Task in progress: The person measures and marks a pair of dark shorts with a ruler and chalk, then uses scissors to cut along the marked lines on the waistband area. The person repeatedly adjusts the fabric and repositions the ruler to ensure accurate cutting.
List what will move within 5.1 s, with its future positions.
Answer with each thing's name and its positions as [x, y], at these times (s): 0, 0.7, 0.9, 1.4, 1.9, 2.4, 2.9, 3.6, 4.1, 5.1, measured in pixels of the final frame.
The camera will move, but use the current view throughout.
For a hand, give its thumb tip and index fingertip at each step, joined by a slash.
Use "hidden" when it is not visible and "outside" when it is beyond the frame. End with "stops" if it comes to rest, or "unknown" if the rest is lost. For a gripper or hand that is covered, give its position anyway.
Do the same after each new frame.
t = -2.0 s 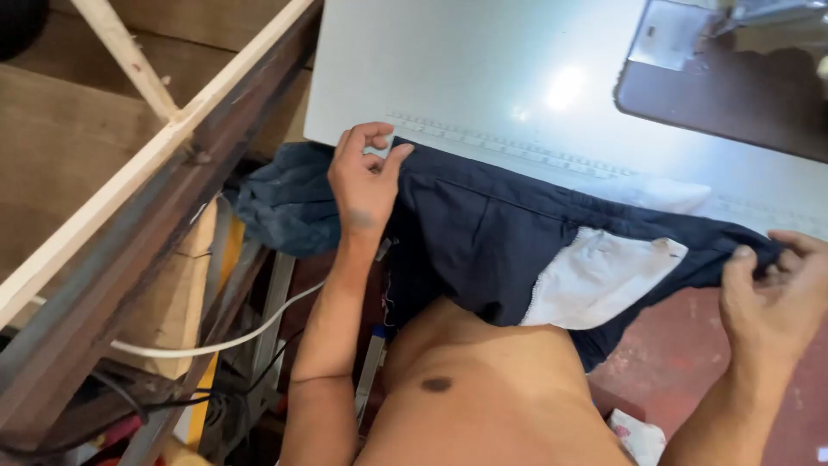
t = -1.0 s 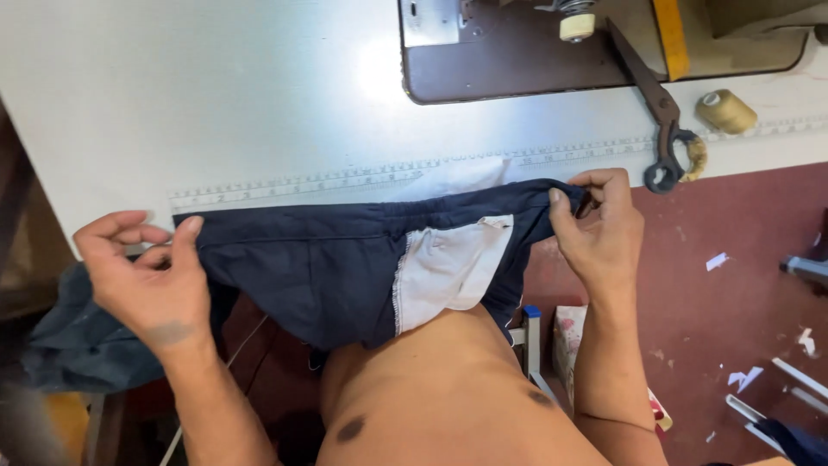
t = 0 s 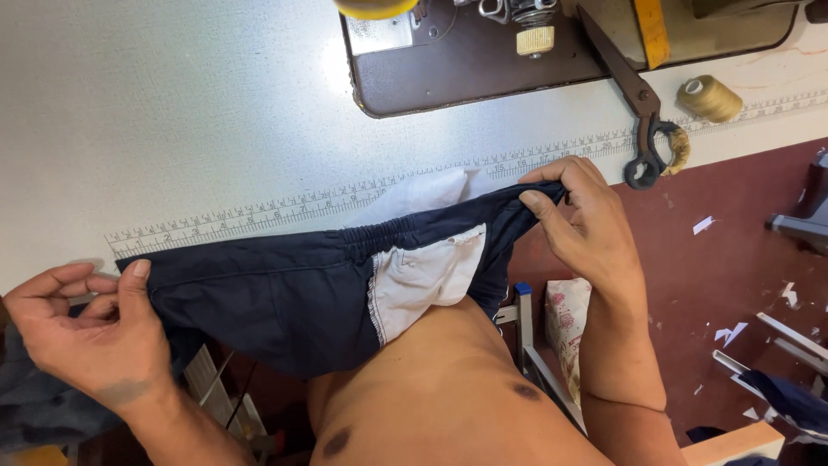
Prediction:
navy shorts with white pockets: [347, 285] [348, 276] [349, 276] [350, 279] [335, 272] [346, 262] [348, 261] [350, 255] [346, 258] [357, 288]
left hand: [137, 254]/[85, 272] [139, 258]/[84, 279] [138, 255]/[85, 279] [140, 258]/[92, 283] [502, 218]/[518, 182] [484, 205]/[503, 175] [486, 205]/[504, 175] [490, 200]/[505, 169] [489, 204]/[505, 172] [356, 259]/[324, 246]
right hand: [528, 192]/[524, 185] [520, 181]/[527, 180] [522, 180]/[528, 178] [523, 182]/[530, 175] [514, 176]/[545, 159] [515, 224]/[541, 188] [529, 204]/[541, 171] [532, 196]/[542, 161] [533, 195]/[543, 160] [531, 218]/[546, 178]

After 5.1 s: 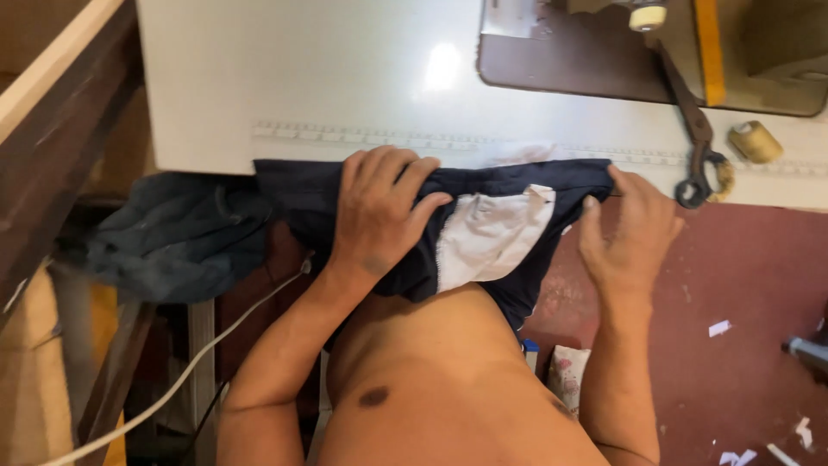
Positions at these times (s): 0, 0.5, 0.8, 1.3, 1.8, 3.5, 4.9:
navy shorts with white pockets: [433, 227] [419, 237] [386, 239] [450, 192] [455, 177] [593, 160] [489, 167]
large tailor's scissors: [696, 126] [696, 126] [696, 126] [696, 126] [696, 126] hidden [622, 165]
left hand: [447, 192]/[432, 167] [443, 236]/[445, 251] [426, 293]/[430, 308] [215, 144]/[232, 146] [387, 67]/[355, 15] [444, 144]/[440, 127] [447, 91]/[416, 75]
right hand: [594, 201]/[614, 168] [449, 211]/[439, 172] [433, 225]/[439, 219] [686, 75]/[713, 91] [528, 116]/[553, 98] outside [602, 146]/[601, 148]

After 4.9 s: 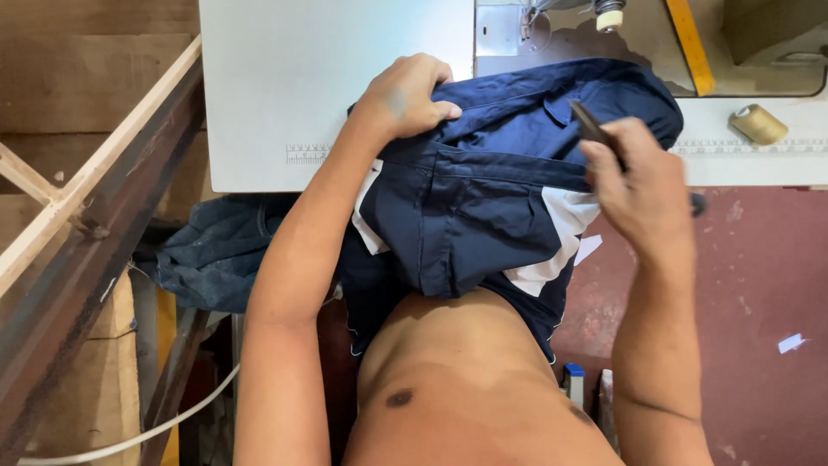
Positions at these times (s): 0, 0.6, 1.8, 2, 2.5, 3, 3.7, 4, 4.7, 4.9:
navy shorts with white pockets: [498, 175] [487, 172] [471, 179] [470, 179] [470, 181] [472, 179] [473, 179] [473, 183] [479, 194] [480, 195]
large tailor's scissors: [621, 158] [593, 137] [512, 157] [523, 157] [553, 148] [512, 159] [508, 156] [587, 123] [646, 151] [645, 153]
left hand: [454, 113]/[425, 101] [446, 104]/[421, 92] [436, 129]/[414, 126] [433, 127]/[405, 123] [437, 132]/[414, 128] [434, 135]/[430, 129] [435, 135]/[429, 132] [431, 136]/[431, 118] [383, 140]/[413, 139] [381, 140]/[412, 141]
right hand: [598, 142]/[597, 144] [557, 120]/[580, 125] [471, 153]/[498, 150] [482, 150]/[504, 146] [514, 140]/[533, 144] [481, 160]/[491, 146] [479, 159]/[489, 147] [544, 114]/[566, 95] [626, 130]/[638, 138] [627, 131]/[638, 138]

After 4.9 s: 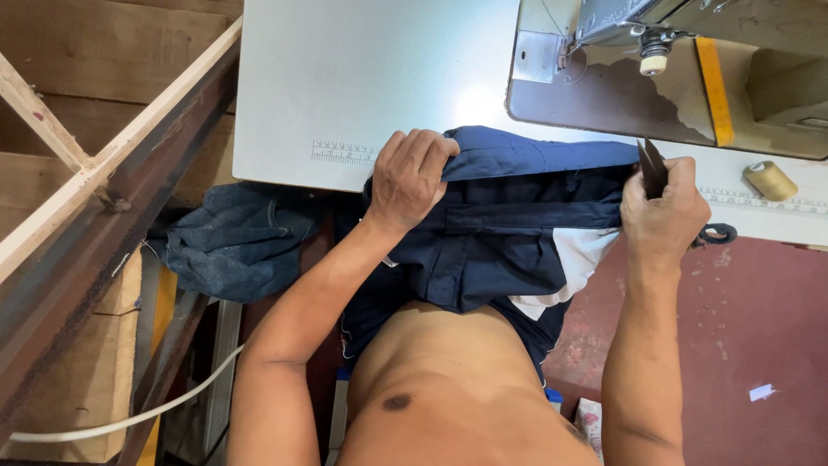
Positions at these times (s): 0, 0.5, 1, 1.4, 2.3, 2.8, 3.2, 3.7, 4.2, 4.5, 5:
navy shorts with white pockets: [501, 214] [502, 213] [502, 212] [494, 204] [491, 198] [492, 202] [490, 203] [491, 202] [489, 204] stops
large tailor's scissors: [665, 194] [663, 196] [663, 181] [641, 143] [615, 176] [537, 187] [535, 185] [532, 180] [523, 180] [521, 178] [520, 171]
left hand: [415, 147]/[447, 152] [414, 156]/[448, 160] [456, 158]/[458, 154] [464, 136]/[449, 156] [463, 147]/[439, 154] [455, 158]/[458, 156] [456, 165]/[453, 157] [448, 162]/[436, 157] [448, 162]/[437, 160] [449, 162]/[438, 160] [456, 157]/[444, 149]
right hand: [648, 170]/[658, 178] [649, 171]/[659, 184] [639, 159]/[660, 160] [605, 113]/[623, 108] [556, 160]/[597, 160] [493, 182]/[517, 173] [491, 180]/[513, 172] [488, 175]/[510, 165] [480, 177]/[502, 168] [474, 172]/[499, 164] [480, 160]/[500, 155]

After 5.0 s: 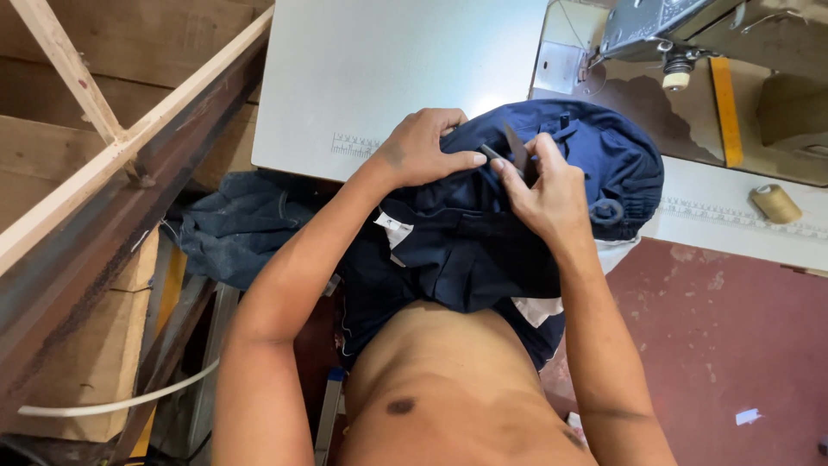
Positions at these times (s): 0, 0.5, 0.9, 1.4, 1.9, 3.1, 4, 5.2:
navy shorts with white pockets: [505, 210] [505, 209] [504, 205] [492, 213] [508, 209] [504, 223] outside [452, 113]
large tailor's scissors: [537, 175] [552, 173] [704, 176] [687, 147] [709, 168] stops
left hand: [477, 156]/[465, 147] [456, 160]/[451, 154] [484, 154]/[482, 105] [545, 118]/[523, 120] [564, 96]/[528, 105] [537, 135]/[526, 127] outside [642, 152]/[600, 117]
right hand: [500, 161]/[521, 157] [516, 159]/[535, 160] [675, 150]/[693, 151] [677, 139]/[696, 115] [646, 167]/[652, 156] [662, 164]/[649, 160] [568, 139]/[621, 38] outside

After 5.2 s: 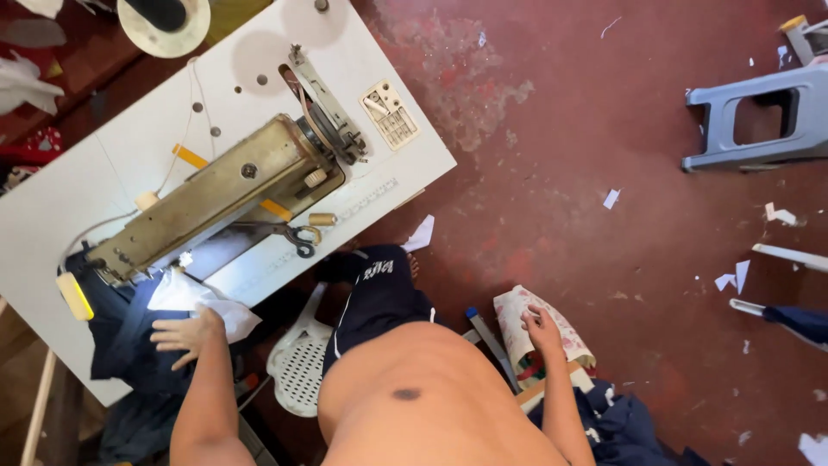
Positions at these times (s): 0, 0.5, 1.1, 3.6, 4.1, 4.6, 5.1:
navy shorts with white pockets: [149, 324] [187, 339] stops
left hand: [195, 305]/[155, 324] [300, 287]/[282, 309] [463, 165]/[465, 177] outside outside [525, 58]/[523, 72] [596, 192]/[591, 190]
right hand: [522, 310]/[527, 303] [527, 220]/[529, 214] [640, 68]/[636, 73] unknown

